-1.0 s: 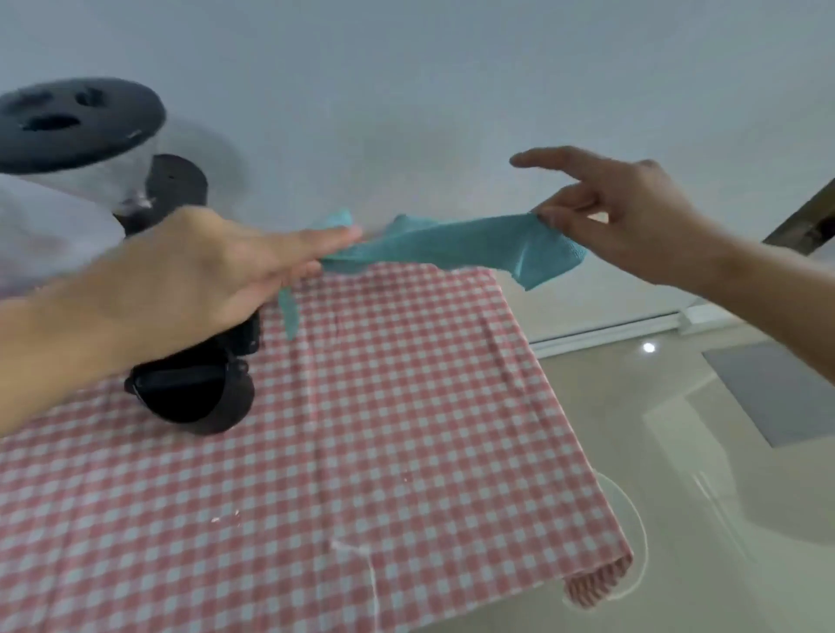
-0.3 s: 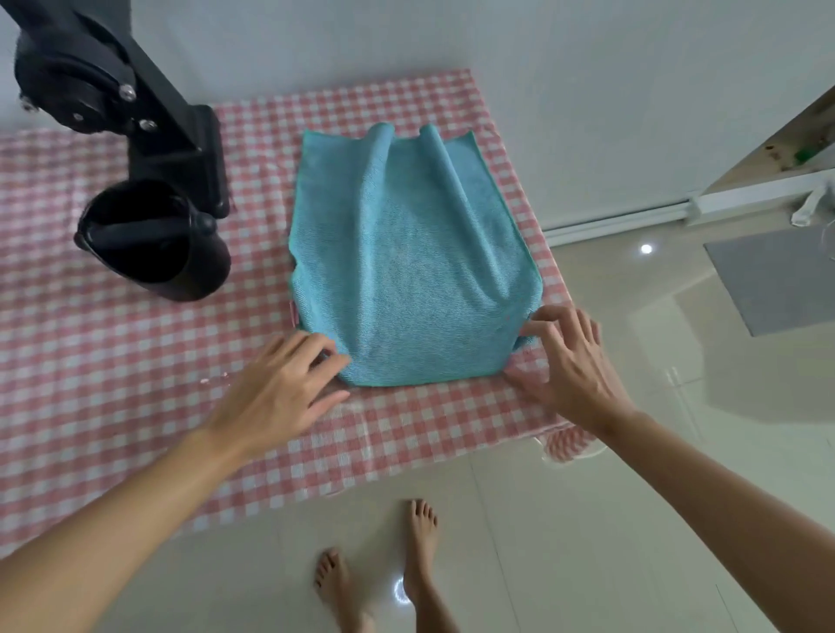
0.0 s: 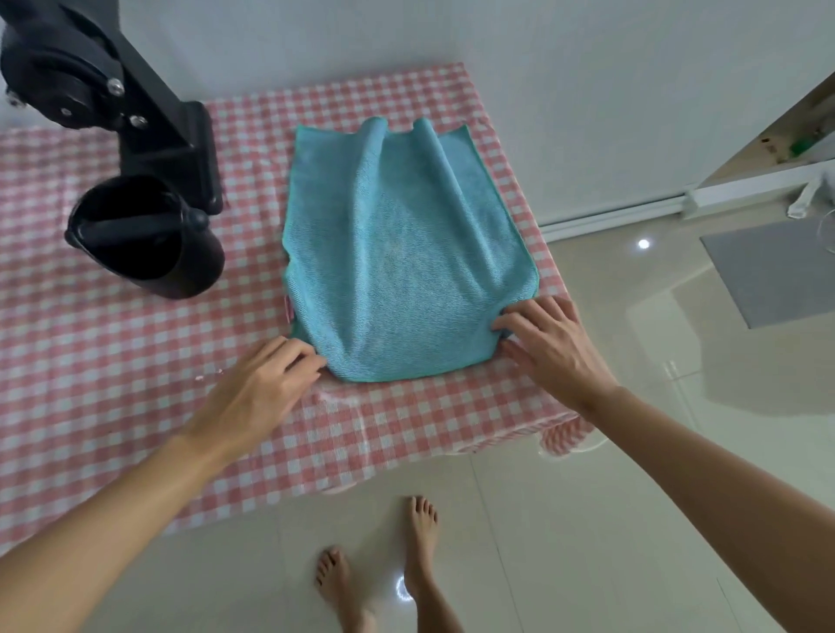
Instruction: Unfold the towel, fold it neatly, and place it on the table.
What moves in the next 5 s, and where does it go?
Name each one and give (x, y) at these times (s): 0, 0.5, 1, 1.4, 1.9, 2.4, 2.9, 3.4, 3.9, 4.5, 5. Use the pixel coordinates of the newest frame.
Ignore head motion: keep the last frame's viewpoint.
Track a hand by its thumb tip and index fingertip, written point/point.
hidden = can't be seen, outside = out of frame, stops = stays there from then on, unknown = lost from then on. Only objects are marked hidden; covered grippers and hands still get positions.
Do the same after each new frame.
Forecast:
teal towel: (407, 256) (406, 256) (406, 256) (392, 263) (402, 310) (407, 322) (409, 318) (408, 309) (404, 336) (408, 358) (416, 360)
left hand: (308, 382)/(318, 363) (341, 383)/(327, 331) (297, 328)/(308, 318) (254, 389)/(248, 390) (291, 468)/(279, 464) (300, 226)/(303, 197) (249, 190)/(261, 170) (254, 145)/(250, 138) (208, 246)/(221, 243) (280, 472)/(270, 458) (377, 406)/(364, 328)
right hand: (501, 341)/(504, 326) (537, 324)/(530, 312) (533, 324)/(527, 312) (558, 353)/(551, 340) (572, 397)/(564, 385) (496, 182)/(483, 162) (510, 156)/(488, 154) (497, 134)/(490, 139) (573, 215)/(568, 218) (574, 397)/(568, 389) (493, 370)/(498, 298)

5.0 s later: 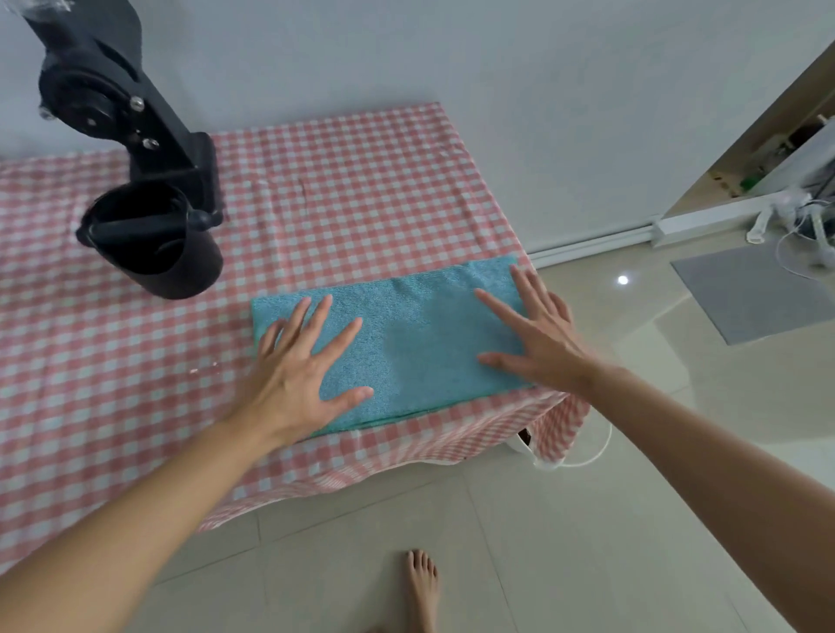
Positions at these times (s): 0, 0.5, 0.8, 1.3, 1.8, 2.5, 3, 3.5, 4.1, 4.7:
teal towel: (404, 345) (405, 349) (404, 350) (426, 351) (431, 352) (356, 341) (317, 349) (313, 356) (324, 354) (319, 359)
left hand: (368, 385)/(355, 316) (359, 383)/(343, 311) (325, 392)/(303, 328) (500, 263)/(516, 242) (504, 261)/(513, 257) (362, 241)/(366, 245) (238, 280)/(250, 291) (306, 384)/(296, 285) (291, 374)/(258, 312) (282, 358)/(232, 294)
right hand: (479, 352)/(479, 287) (470, 341)/(462, 282) (519, 328)/(514, 274) (554, 382)/(547, 348) (553, 378)/(556, 358) (418, 359)/(395, 352) (221, 459)/(239, 415) (301, 378)/(314, 289) (362, 330)/(383, 272) (361, 332)/(360, 290)

